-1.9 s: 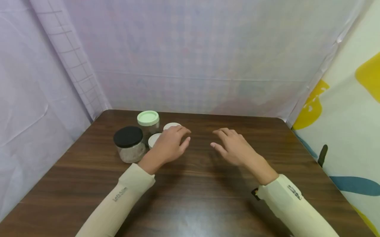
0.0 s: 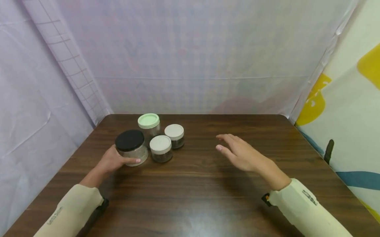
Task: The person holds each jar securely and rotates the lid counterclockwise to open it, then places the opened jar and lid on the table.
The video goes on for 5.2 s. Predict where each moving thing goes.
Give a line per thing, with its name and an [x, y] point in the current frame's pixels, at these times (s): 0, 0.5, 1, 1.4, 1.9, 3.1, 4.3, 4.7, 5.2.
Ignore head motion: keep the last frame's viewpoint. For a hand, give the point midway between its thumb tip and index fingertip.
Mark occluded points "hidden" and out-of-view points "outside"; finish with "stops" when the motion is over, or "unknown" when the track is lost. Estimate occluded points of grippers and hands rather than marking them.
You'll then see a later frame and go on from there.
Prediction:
large clear jar with white contents: [134, 155] [134, 155] [133, 155] [129, 151] [129, 144] [179, 143] [210, 155] [211, 156] [211, 158]
black jar lid: [130, 140] [130, 139] [129, 139] [124, 136] [122, 128] [176, 125] [209, 134] stops
left hand: [135, 151] [134, 149] [131, 149] [129, 145] [128, 135] [180, 134] [208, 144] [211, 144] [213, 145]
right hand: [215, 141] [216, 142] [216, 143] [215, 143] [215, 144] [216, 137] [197, 131] [199, 131] [199, 134]

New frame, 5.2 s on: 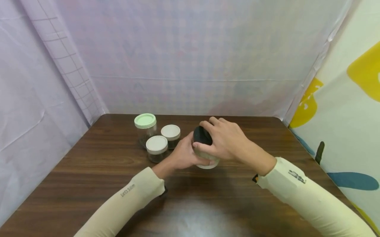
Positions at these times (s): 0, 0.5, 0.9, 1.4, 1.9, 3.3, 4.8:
right hand: [196, 134] [194, 136] [195, 137] [196, 138] [197, 136] [197, 130] [199, 124]

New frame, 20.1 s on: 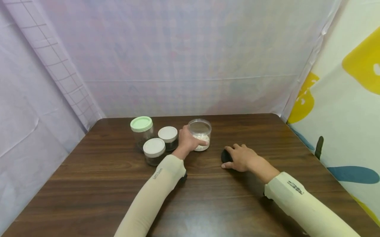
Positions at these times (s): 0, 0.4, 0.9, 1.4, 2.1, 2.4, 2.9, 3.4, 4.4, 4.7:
black jar lid: [228, 157] [228, 157] [228, 157] [230, 157] [234, 162] stops
small jar with white lid: [154, 151] [154, 151] [154, 151] [154, 151] [155, 151] [155, 151] [155, 152] [157, 150] [192, 144] [196, 145]
left hand: [196, 134] [195, 133] [192, 136] [155, 141] [155, 156] [154, 156] [154, 155] [157, 152] [191, 145] [196, 146]
right hand: [221, 155] [222, 156] [222, 156] [222, 156] [219, 149] [222, 148] [222, 147] [221, 148] [196, 137] [189, 139]

